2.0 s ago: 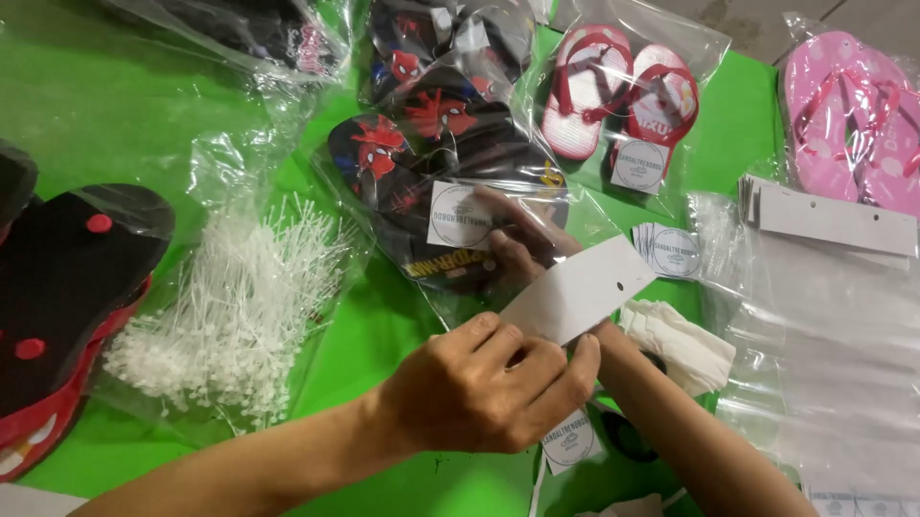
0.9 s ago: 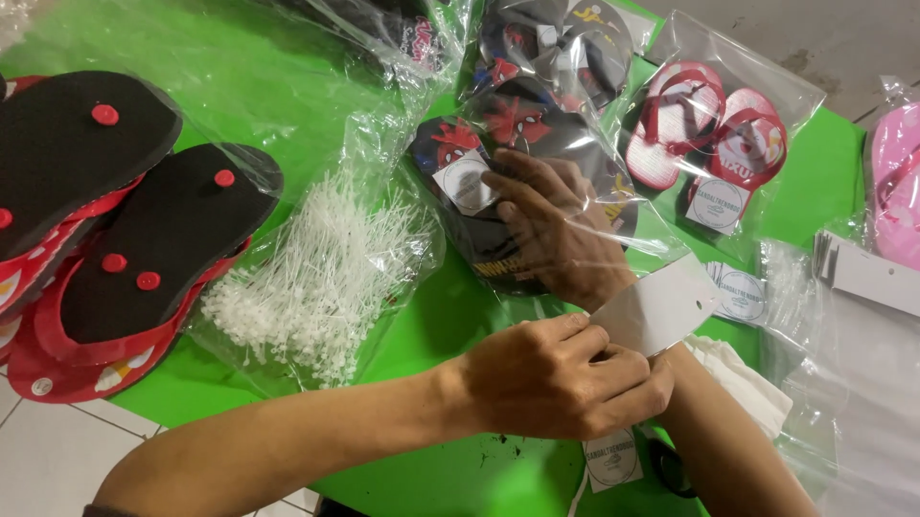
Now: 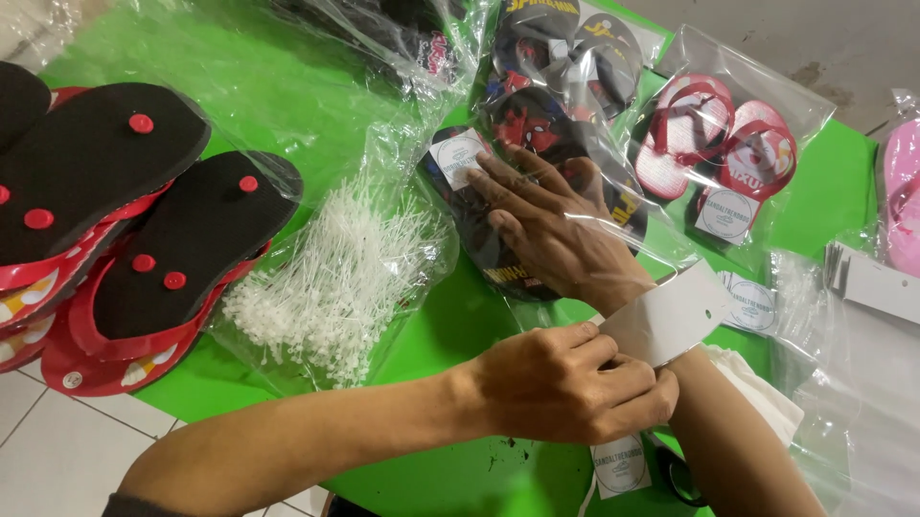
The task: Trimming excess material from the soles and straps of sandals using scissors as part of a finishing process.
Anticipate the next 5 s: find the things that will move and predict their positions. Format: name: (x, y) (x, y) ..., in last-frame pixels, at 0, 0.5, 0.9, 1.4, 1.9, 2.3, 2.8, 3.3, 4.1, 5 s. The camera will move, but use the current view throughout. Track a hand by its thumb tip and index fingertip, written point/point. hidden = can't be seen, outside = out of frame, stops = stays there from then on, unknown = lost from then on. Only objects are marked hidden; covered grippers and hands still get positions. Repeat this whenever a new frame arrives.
clear bag with black Spider-Man sandals: (553, 213) (566, 239) (559, 244) (554, 242) (570, 252) (568, 246) (642, 233) (729, 188) (803, 250) (690, 207)
white square logo label: (463, 158) (488, 180) (488, 180) (488, 180) (488, 180) (501, 189) (520, 185) (567, 257) (652, 392) (684, 300)
left hand: (641, 364)/(664, 378) (661, 396)/(688, 369) (579, 464)/(629, 361) (547, 341)/(614, 335) (565, 336)/(617, 337) (556, 312)/(601, 309) (626, 252)/(682, 230) (742, 244)/(770, 197) (911, 61)/outside (687, 194)/(680, 140)
right hand: (498, 215)/(471, 170) (609, 370)/(591, 300) (695, 377)/(665, 330) (686, 383)/(657, 310) (656, 381)/(672, 329) (617, 457)/(641, 343) (786, 307)/(776, 286) (818, 209)/(825, 199) (857, 203)/(914, 151) (723, 194)/outside

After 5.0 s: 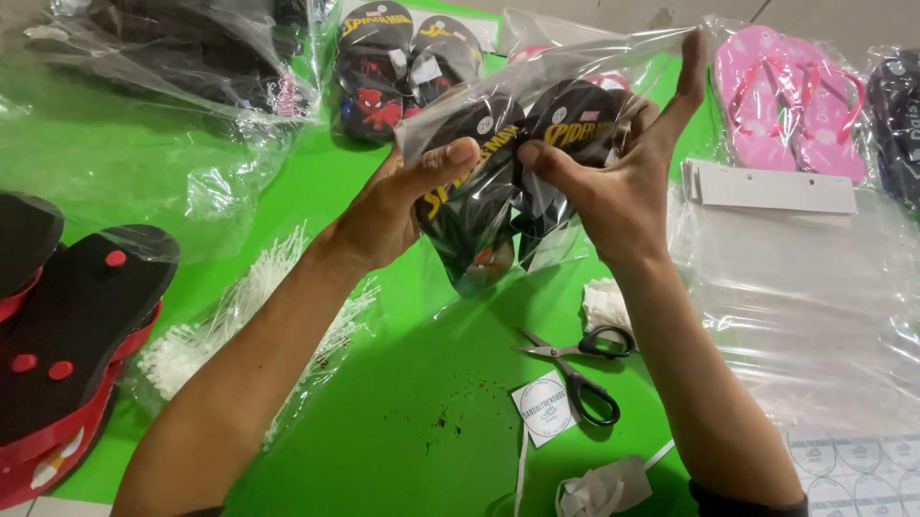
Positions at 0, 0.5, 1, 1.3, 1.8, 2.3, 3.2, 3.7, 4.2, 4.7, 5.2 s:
clear bag with black Spider-Man sandals: (525, 165) (513, 164) (487, 190) (491, 198) (548, 60) (444, 70) (427, 78) stops
white square logo label: (553, 247) (531, 287) (507, 330) (514, 326) (572, 150) (492, 138) (459, 129) stops
black Kuromi flip-flop: hidden hidden hidden hidden hidden hidden hidden hidden hidden (215, 150) outside
black Kuromi flip-flop: hidden hidden hidden hidden hidden hidden hidden hidden hidden (154, 133) outside
left hand: (470, 155)/(490, 111) (454, 135)/(450, 121) (402, 71)/(435, 103) (403, 75)/(406, 144) (374, 356)/(357, 268) (383, 295)/(372, 229) (217, 154)/(197, 62) (226, 96)/(218, 52) (238, 114)/(213, 34) (108, 155)/(188, 115) outside
right hand: (523, 146)/(696, 38) (538, 134)/(710, 22) (626, 90)/(599, 66) (602, 117)/(603, 141) outside outside (603, 269)/(604, 229) (640, 314)/(639, 289) (639, 311)/(630, 291) (644, 310)/(638, 293) (639, 318)/(632, 302)

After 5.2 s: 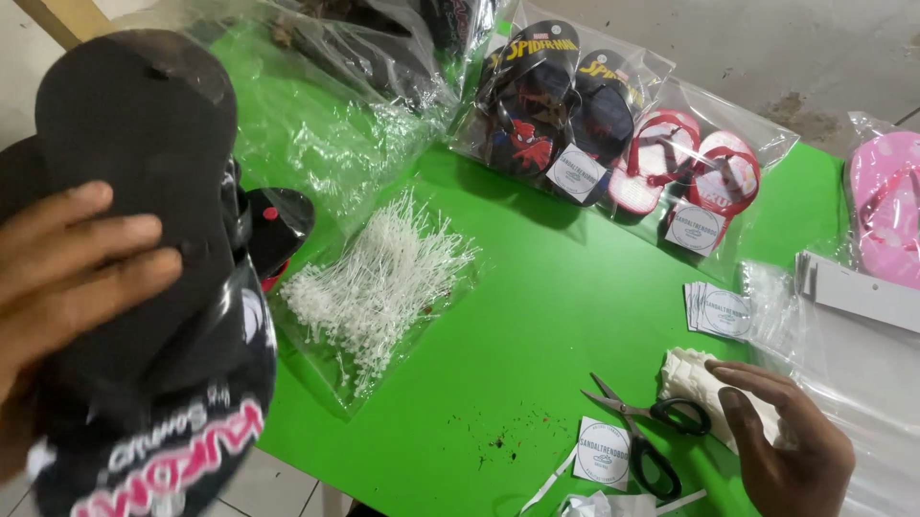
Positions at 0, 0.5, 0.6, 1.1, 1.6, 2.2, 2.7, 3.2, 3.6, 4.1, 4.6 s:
black Kuromi flip-flop: (165, 409) (512, 426) (495, 394) (474, 378) (545, 338) (552, 229) (491, 246) (517, 221) (517, 246) (521, 256) (511, 255)
black Kuromi flip-flop: (137, 215) (575, 279) (560, 285) (574, 295) (708, 316) (848, 316) (808, 311) (720, 327) (696, 339) (737, 280) (708, 258)
left hand: (122, 385)/(158, 265) (527, 355)/(563, 359) (501, 317)/(551, 333) (503, 307)/(556, 332) (515, 253)/(562, 289) (495, 231)/(490, 226) (459, 172)/(432, 203) (572, 140)/(547, 120) (562, 170)/(547, 140) (523, 252)/(521, 195) (485, 232)/(493, 209)
right hand: (726, 394)/(721, 376) (702, 435)/(703, 409) (703, 438)/(705, 408) (703, 401)/(708, 351) (813, 303)/(777, 293) outside outside (811, 331)/(772, 316) (786, 328)/(746, 322) (816, 342)/(790, 291) (801, 245)/(788, 246)

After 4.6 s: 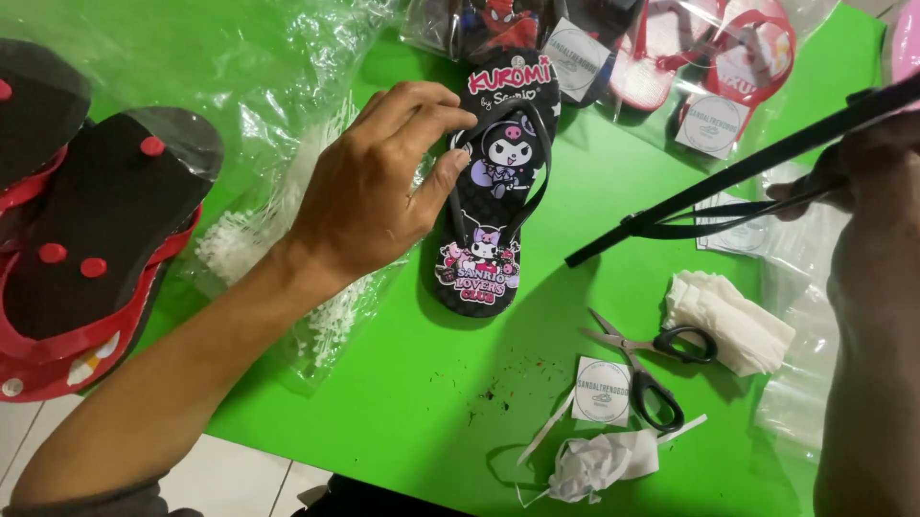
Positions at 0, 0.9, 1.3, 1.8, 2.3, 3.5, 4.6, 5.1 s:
black Kuromi flip-flop: (496, 184) (498, 176) (497, 176) (513, 178) (529, 175) (554, 169) stops
black Kuromi flip-flop: (747, 169) (627, 161) stops
black-handled scissors: (647, 359) (647, 359) (645, 355) (661, 341) (575, 310) (597, 334) (601, 329) (605, 323)
left hand: (460, 153)/(468, 120) (466, 170)/(469, 126) (482, 278)/(406, 248) (495, 289)/(454, 166) (498, 276)/(491, 228) (526, 281)/(526, 216) (537, 292)/(531, 198) (536, 285)/(533, 210)
right hand: (867, 144)/(849, 145) (672, 307)/(676, 273) (659, 411)/(662, 327) (677, 385)/(665, 322) (596, 352)/(588, 299) (615, 372)/(618, 324) (620, 368)/(616, 318) (620, 364)/(629, 312)

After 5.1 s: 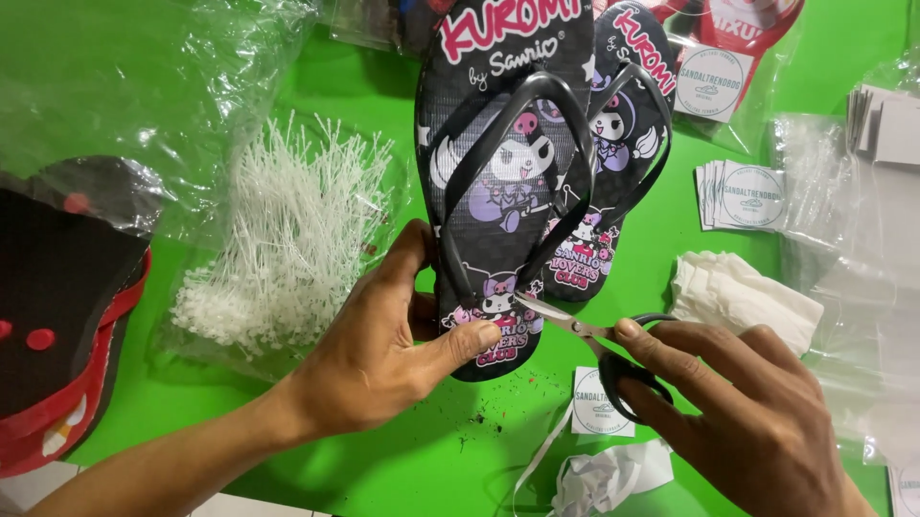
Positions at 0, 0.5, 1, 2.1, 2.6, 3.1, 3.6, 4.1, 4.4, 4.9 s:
black Kuromi flip-flop: (503, 180) (487, 169) (472, 169) (418, 148) (404, 143) (403, 96) (408, 93) (351, 156) (312, 183) (321, 182)
black-handled scissors: (595, 340) (583, 361) (564, 368) (560, 346) (568, 343) (563, 388) (572, 345) (586, 344) (573, 361) (576, 358)
left hand: (500, 323)/(493, 232) (514, 338)/(478, 238) (495, 342)/(459, 257) (489, 313)/(446, 238) (484, 316)/(441, 229) (449, 269)/(406, 207) (424, 256)/(419, 174) (458, 274)/(473, 270) (442, 268)/(424, 247) (443, 272)/(436, 253)
right hand: (618, 383)/(620, 328) (597, 410)/(597, 344) (567, 419)/(572, 360) (566, 400)/(574, 338) (578, 387)/(584, 334) (587, 434)/(564, 380) (591, 404)/(584, 329) (582, 413)/(593, 317) (565, 409)/(591, 333) (573, 393)/(595, 337)

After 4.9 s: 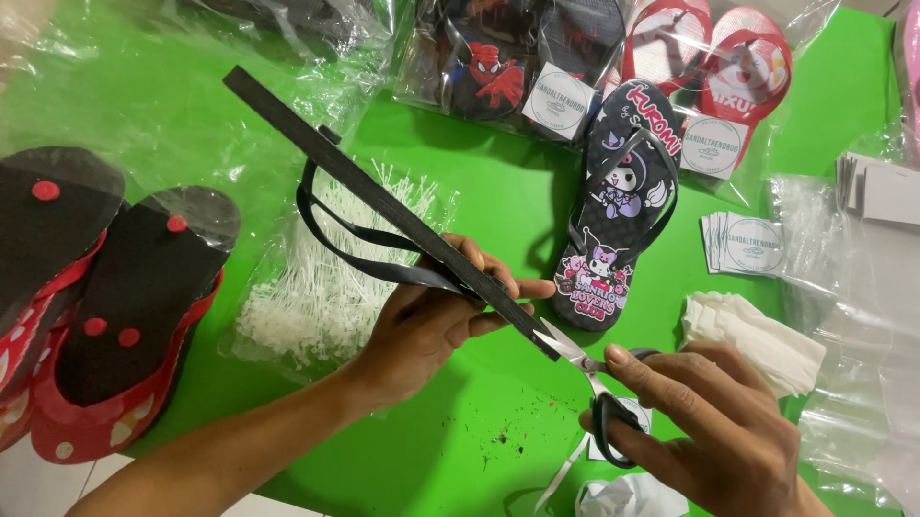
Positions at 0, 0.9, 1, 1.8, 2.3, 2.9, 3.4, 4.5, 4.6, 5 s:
black Kuromi flip-flop: (391, 213) (393, 207) (390, 206) (403, 209) (496, 228) (517, 344) (536, 382) (529, 390) stops
black-handled scissors: (598, 376) (602, 377) (599, 380) (598, 382) (624, 371) (645, 395) (615, 392) (607, 386) stops
left hand: (485, 292)/(479, 276) (484, 286)/(479, 274) (487, 288)/(481, 275) (493, 292)/(484, 281) (516, 341)/(529, 304) (469, 304)/(466, 253) (496, 362)/(493, 324) (496, 370)/(502, 326) (497, 370)/(501, 326) (496, 376)/(504, 333)
right hand: (595, 409)/(615, 357) (605, 406)/(617, 357) (606, 416)/(616, 360) (598, 421)/(613, 363) (597, 431)/(623, 347) (651, 431)/(640, 358) (593, 452)/(613, 366) (588, 428)/(606, 366) (591, 432)/(603, 366) (599, 449)/(604, 372)

